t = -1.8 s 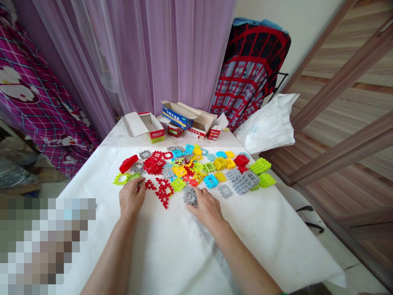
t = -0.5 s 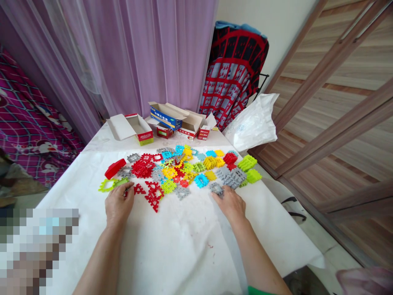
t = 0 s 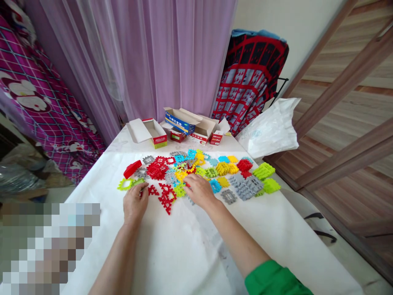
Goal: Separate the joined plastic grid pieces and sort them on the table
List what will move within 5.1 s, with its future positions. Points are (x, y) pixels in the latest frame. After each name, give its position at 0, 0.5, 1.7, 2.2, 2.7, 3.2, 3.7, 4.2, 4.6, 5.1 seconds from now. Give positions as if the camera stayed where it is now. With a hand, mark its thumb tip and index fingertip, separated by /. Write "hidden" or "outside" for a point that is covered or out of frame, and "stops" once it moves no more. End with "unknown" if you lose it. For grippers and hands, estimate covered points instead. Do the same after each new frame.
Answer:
gray square grid piece: (171, 176) (170, 173) (192, 190) (231, 194) stops
right hand: (185, 186)/(182, 183) (170, 176)/(170, 178) (190, 195)/(196, 188) (235, 200)/(236, 188) (232, 200)/(234, 189) (231, 200)/(233, 191) (196, 187)/(193, 182) (175, 175)/(176, 169) (181, 156)/(181, 152) (186, 151)/(184, 151)

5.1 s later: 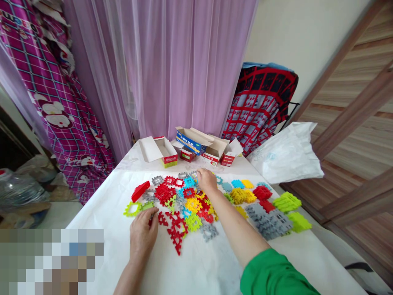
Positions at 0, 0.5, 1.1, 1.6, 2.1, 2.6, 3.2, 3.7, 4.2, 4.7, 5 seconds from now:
gray square grid piece: (196, 175) (207, 206) (205, 228) (211, 226) (252, 230) (250, 230) hidden hidden hidden hidden (251, 233)
gray square grid piece: (184, 175) (184, 175) (184, 175) (184, 175) (184, 175) (184, 175) (184, 175) (184, 175) (185, 171) (190, 197) (198, 205)
right hand: (199, 173)/(196, 172) (209, 204)/(206, 203) (214, 237)/(197, 221) (212, 238)/(214, 216) (253, 237)/(262, 225) (251, 237)/(258, 224) (241, 221)/(241, 215) (190, 183)/(190, 178) (184, 170)/(182, 170) (194, 197)/(187, 195) (196, 206)/(203, 204)

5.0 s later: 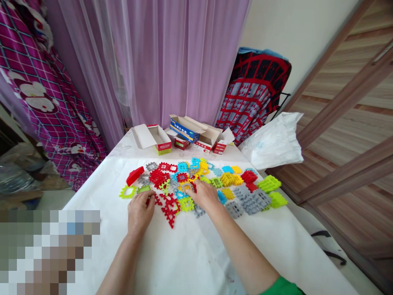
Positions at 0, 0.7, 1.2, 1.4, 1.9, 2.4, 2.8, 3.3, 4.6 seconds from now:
gray square grid piece: (190, 188) (202, 194) (239, 205) (239, 206) (238, 207) stops
gray square grid piece: (152, 166) (152, 166) (152, 166) (152, 166) (152, 166) (152, 166) (152, 166) (152, 166) (178, 179)
right hand: (188, 188)/(195, 186) (201, 202)/(203, 186) (239, 212)/(243, 197) (241, 213)/(245, 198) (239, 214)/(242, 200) (239, 214)/(242, 199) (229, 200)/(228, 189) (177, 192)/(174, 189) (183, 174)/(177, 175)

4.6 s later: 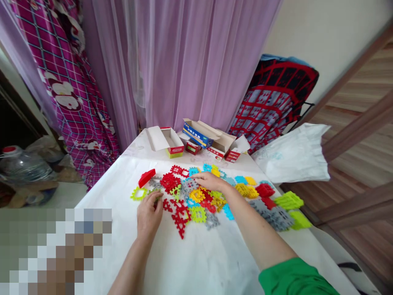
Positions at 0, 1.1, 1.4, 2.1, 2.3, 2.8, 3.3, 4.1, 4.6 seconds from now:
gray square grid piece: (189, 185) (203, 201) (205, 199) (205, 198) (213, 202) (252, 219) (252, 223) (251, 224) (249, 225)
left hand: (160, 199)/(163, 195) (160, 199)/(163, 196) (161, 199)/(164, 196) (160, 199)/(163, 196) (161, 199)/(163, 195) (162, 199)/(164, 196) (162, 199)/(164, 196) (159, 200)/(163, 196) (149, 199)/(154, 192)
right hand: (195, 180)/(188, 181) (209, 200)/(208, 205) (210, 199)/(213, 194) (204, 204)/(207, 193) (215, 210)/(218, 193) (255, 230)/(260, 212) (255, 233)/(258, 215) (250, 224)/(250, 213) (182, 198)/(178, 194)

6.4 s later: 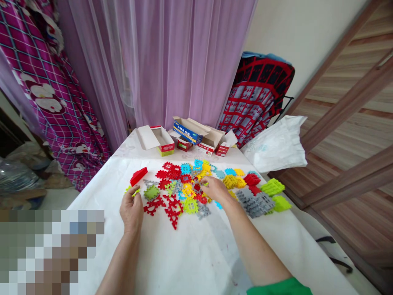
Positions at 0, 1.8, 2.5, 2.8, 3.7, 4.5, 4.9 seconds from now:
gray square grid piece: (203, 184) (238, 210) stops
yellow square grid frame: (189, 190) (189, 190) (189, 190) (189, 190) (189, 190) (189, 190) (179, 200)
left hand: (137, 195)/(138, 187) (139, 194)/(139, 186) (139, 194)/(139, 186) (142, 193)/(141, 187) (161, 186)/(159, 181) (186, 180)/(184, 172) (176, 191)/(180, 182)
right hand: (203, 186)/(200, 183) (248, 210)/(231, 198) (193, 219)/(190, 220) (188, 216)/(185, 216) (199, 202)/(193, 201) (203, 198)/(197, 199) (204, 197)/(198, 198)

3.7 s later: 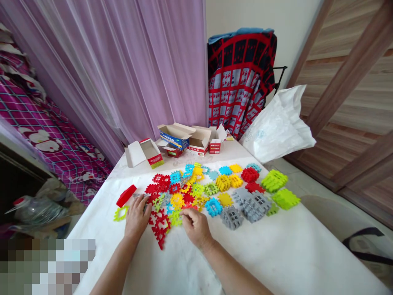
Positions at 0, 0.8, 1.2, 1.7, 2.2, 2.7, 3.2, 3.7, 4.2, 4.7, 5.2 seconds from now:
yellow square grid frame: (177, 201) (177, 201) (166, 216) (163, 220) (163, 221) (162, 220) (160, 216) (169, 213) (172, 219) (169, 224) (167, 219)
left hand: (149, 203)/(149, 197) (175, 191)/(174, 182) (166, 205)/(170, 194) (158, 210)/(159, 204) (162, 231)/(156, 216) (164, 229)/(167, 221) (155, 219)/(158, 217) (166, 216)/(166, 218) (168, 222)/(169, 219) (164, 221)/(166, 222) (163, 221)/(163, 221)
right hand: (185, 216)/(179, 216) (187, 211)/(182, 212) (188, 210)/(183, 211) (190, 208)/(186, 209) (189, 211)/(184, 211) (187, 213)/(182, 213) (187, 213)/(182, 213) (183, 217)/(181, 206) (184, 217)/(180, 210) (180, 229)/(173, 208) (174, 228)/(174, 210)

